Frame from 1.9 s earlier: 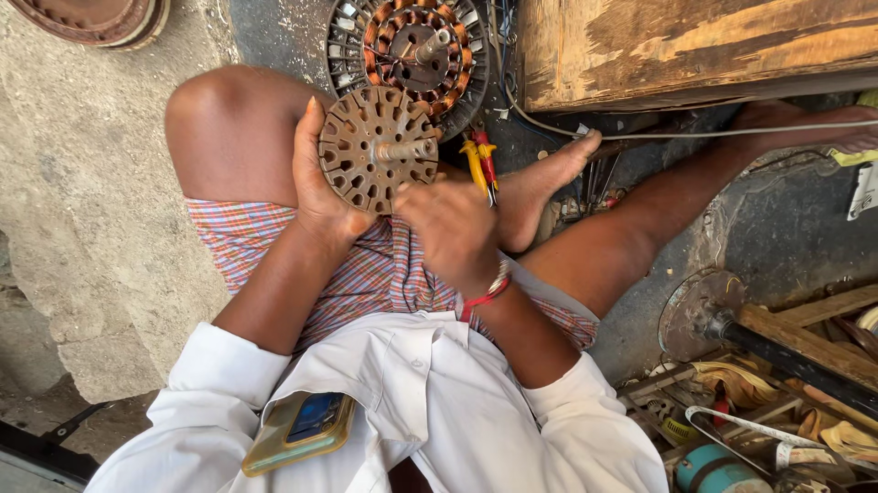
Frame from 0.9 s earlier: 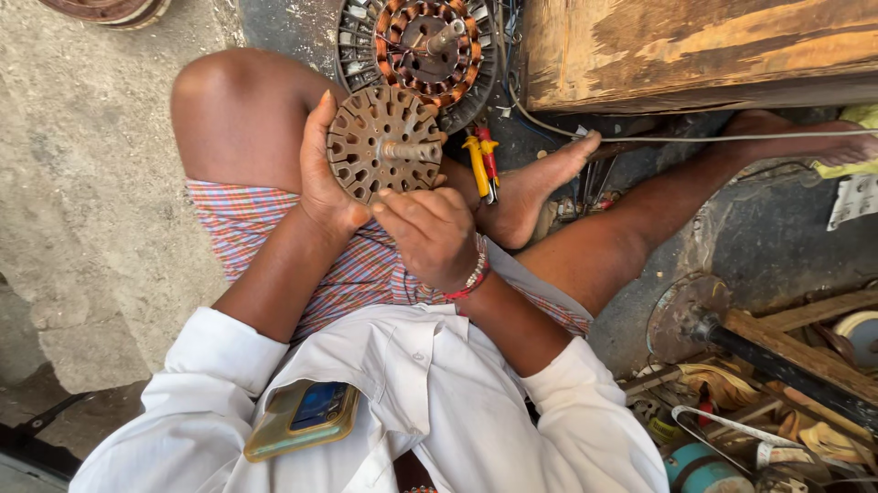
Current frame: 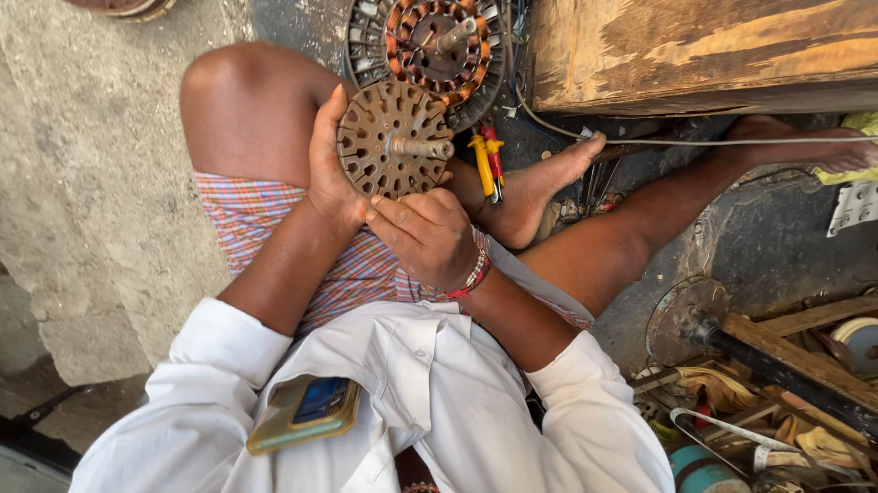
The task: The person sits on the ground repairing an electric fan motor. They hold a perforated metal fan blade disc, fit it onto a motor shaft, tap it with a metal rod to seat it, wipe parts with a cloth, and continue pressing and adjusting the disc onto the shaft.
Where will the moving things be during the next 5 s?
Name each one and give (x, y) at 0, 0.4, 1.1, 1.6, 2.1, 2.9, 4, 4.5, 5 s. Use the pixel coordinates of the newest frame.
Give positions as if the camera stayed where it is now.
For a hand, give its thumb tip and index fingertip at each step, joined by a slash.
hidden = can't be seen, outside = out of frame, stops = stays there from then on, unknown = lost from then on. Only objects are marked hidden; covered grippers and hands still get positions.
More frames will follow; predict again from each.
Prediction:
perforated metal disc with shaft: (394, 141) (390, 147) (383, 154) (389, 151) (389, 147) (385, 144) (385, 133) (375, 133) (372, 132)
left hand: (337, 90)/(403, 96) (333, 93)/(399, 97) (325, 95)/(403, 101) (333, 93)/(411, 98) (332, 92)/(406, 97) (329, 90)/(400, 93) (322, 79)/(399, 81) (312, 78)/(391, 83) (307, 72)/(383, 78)
right hand: (386, 232)/(372, 215) (390, 222)/(377, 209) (378, 230)/(363, 215) (385, 225)/(370, 213) (386, 224)/(371, 212) (394, 213)/(375, 205) (370, 200)/(352, 189) (356, 203)/(338, 193) (354, 208)/(332, 202)

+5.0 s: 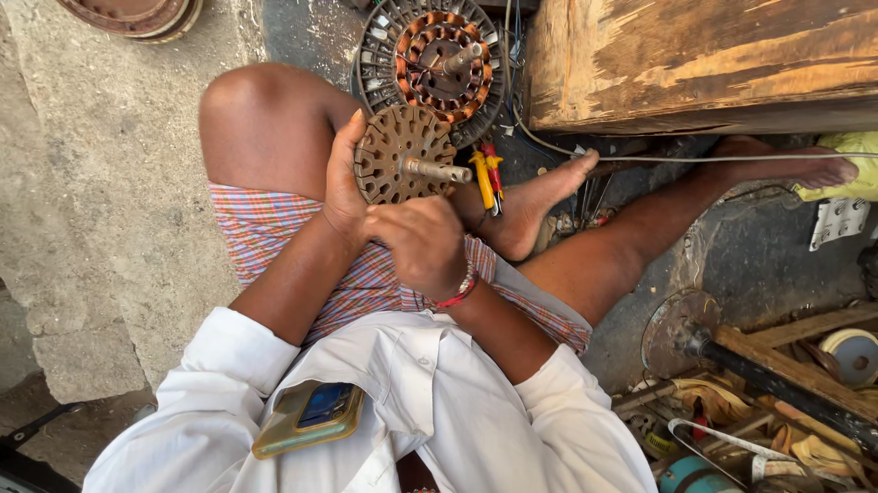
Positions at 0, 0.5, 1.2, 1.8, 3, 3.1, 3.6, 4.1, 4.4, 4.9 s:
perforated metal disc with shaft: (405, 160) (400, 162) (403, 162) (433, 154) (495, 205) (487, 208) (478, 222) (472, 223) (470, 224) (480, 224)
left hand: (356, 112)/(415, 118) (352, 115)/(412, 118) (353, 113)/(415, 118) (373, 95)/(451, 96) (467, 150)/(520, 159) (461, 154)/(512, 164) (455, 174)/(496, 186) (445, 177)/(488, 189) (445, 178)/(485, 189) (458, 178)/(501, 188)
right hand: (392, 222)/(376, 216) (391, 216)/(375, 206) (387, 214)/(369, 201) (540, 186)/(544, 180) (577, 219)/(578, 212) (570, 218)/(571, 212) (533, 232)/(531, 221) (522, 229)/(520, 213) (519, 230)/(515, 214) (519, 235)/(516, 223)

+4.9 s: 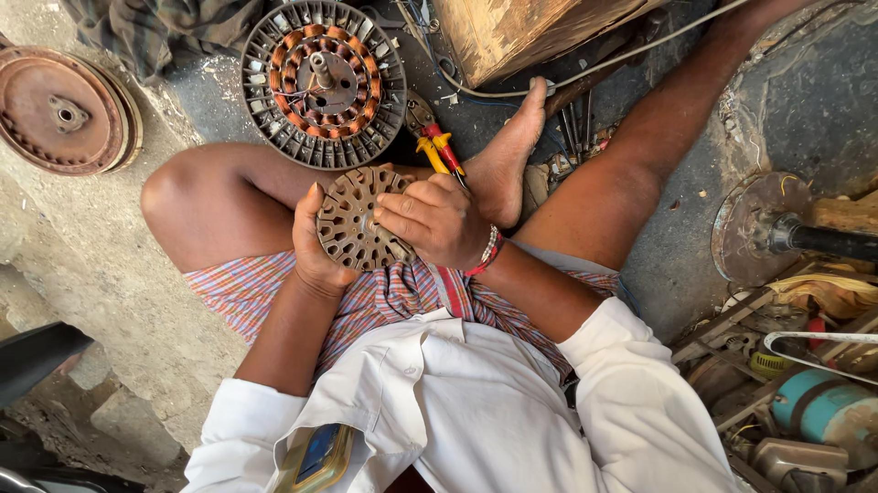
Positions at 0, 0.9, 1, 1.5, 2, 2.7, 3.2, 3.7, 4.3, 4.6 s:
perforated metal disc with shaft: (368, 219) (384, 218) (382, 216) (387, 221) (391, 220) (389, 221) (386, 223) (391, 220) stops
left hand: (315, 184)/(379, 172) (339, 177)/(392, 175) (337, 177)/(389, 175) (348, 181)/(398, 181) (350, 179)/(396, 179) (349, 181)/(396, 182) (347, 184)/(396, 184) (351, 181)/(395, 182) (348, 179)/(397, 177) (348, 175)/(396, 173)

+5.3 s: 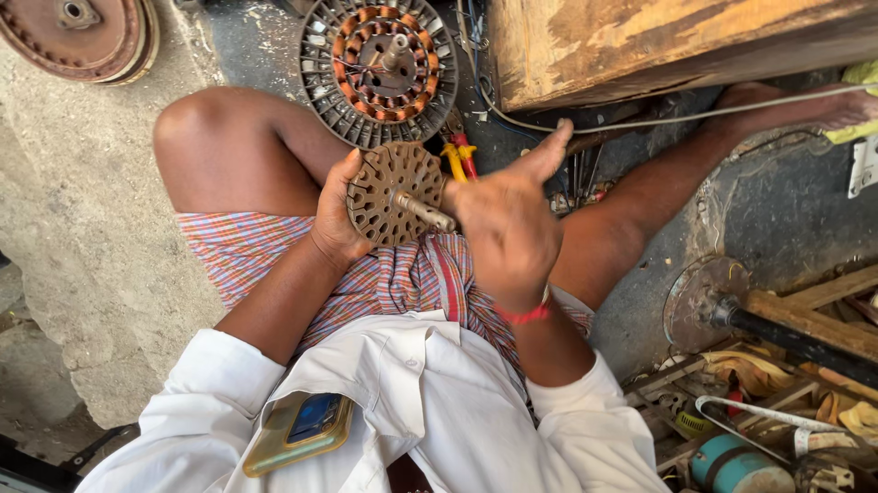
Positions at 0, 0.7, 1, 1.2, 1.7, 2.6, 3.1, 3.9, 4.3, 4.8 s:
perforated metal disc with shaft: (397, 194) (369, 165) (360, 163) (356, 165) (352, 156) (350, 162) (351, 154) stops
left hand: (354, 152)/(412, 153) (313, 145)/(367, 142) (296, 146)/(358, 153) (296, 155)/(354, 159) (281, 141)/(332, 150) (287, 152)/(351, 150) (283, 142)/(337, 150) (286, 143)/(342, 154) (280, 143)/(346, 136) (277, 138)/(338, 127)
right hand: (464, 200)/(465, 199) (344, 190)/(329, 172) (324, 194)/(307, 172) (311, 207)/(293, 185) (306, 197)/(285, 172) (311, 215)/(292, 186) (317, 193)/(300, 167) (317, 194)/(302, 169) (327, 201)/(312, 174) (322, 199)/(309, 175)

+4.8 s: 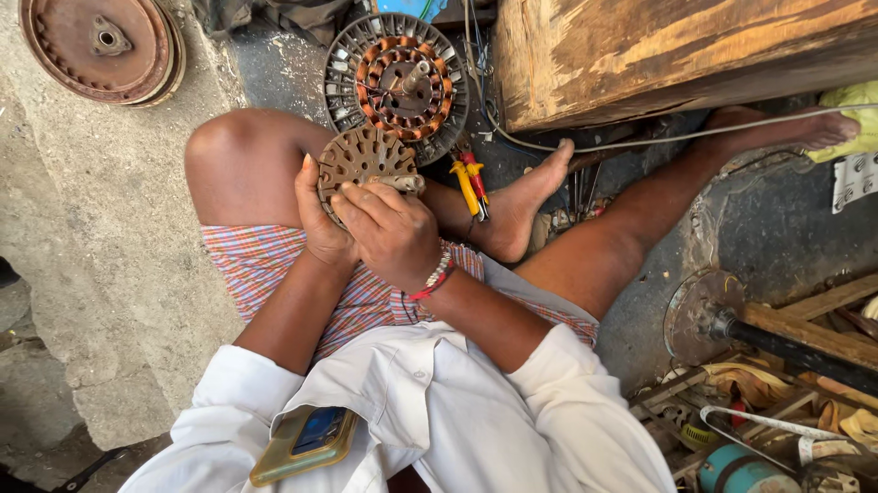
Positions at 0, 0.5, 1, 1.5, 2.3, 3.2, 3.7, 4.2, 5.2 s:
perforated metal disc with shaft: (366, 177) (412, 170) (496, 180) (366, 159) (359, 155) (393, 186) (388, 181) (390, 182) outside
thin dark metal rod: hidden (550, 224) (568, 218) (562, 230) (554, 246) (518, 181) (451, 193) (448, 178) hidden
left hand: (302, 159)/(359, 149) (335, 130)/(414, 114) (409, 120)/(522, 102) (283, 132)/(331, 103) (297, 130)/(341, 106) (339, 153)/(392, 143) (335, 151)/(387, 142) (338, 154)/(385, 147) outside
right hand: (348, 218)/(337, 194) (560, 189)/(568, 180) (577, 187)/(585, 179) (576, 190)/(583, 179) (571, 197)/(579, 184) (515, 187)/(515, 179) (445, 201)/(438, 192) (442, 182)/(436, 173) (582, 155)/(586, 147)

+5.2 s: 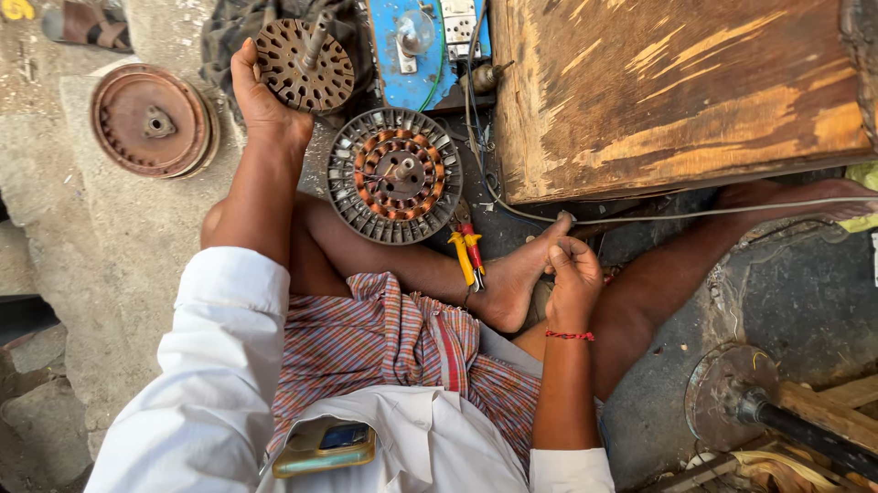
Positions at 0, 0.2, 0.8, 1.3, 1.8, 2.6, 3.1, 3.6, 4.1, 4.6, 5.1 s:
perforated metal disc with shaft: (303, 64) (309, 70) (208, 105) (198, 92) (195, 68) (195, 74) (198, 73) (204, 69) (193, 75) (189, 77) (246, 91)
dark checked cloth rag: (254, 34) (254, 34) (254, 34) (254, 34) outside outside (175, 18) outside outside (160, 2) (143, 3)
left hand: (241, 32)/(275, 14) (248, 32)/(277, 16) (141, 114)/(167, 76) (127, 88)/(149, 60) (131, 58)/(157, 36) (128, 66)/(152, 33) (126, 51)/(149, 27) (130, 44)/(162, 18) (119, 52)/(147, 19) (111, 57)/(136, 26) (180, 33)/(225, 28)
right hand: (555, 247)/(560, 239) (523, 239)/(525, 229) (472, 176)/(471, 163) (295, 33)/(289, 10) (277, 46)/(266, 8) (281, 14)/(258, 1) (268, 90)/(237, 72) (228, 27)/(200, 4) (225, 58)/(215, 43) (255, 116)/(233, 101) (230, 37)/(221, 20)

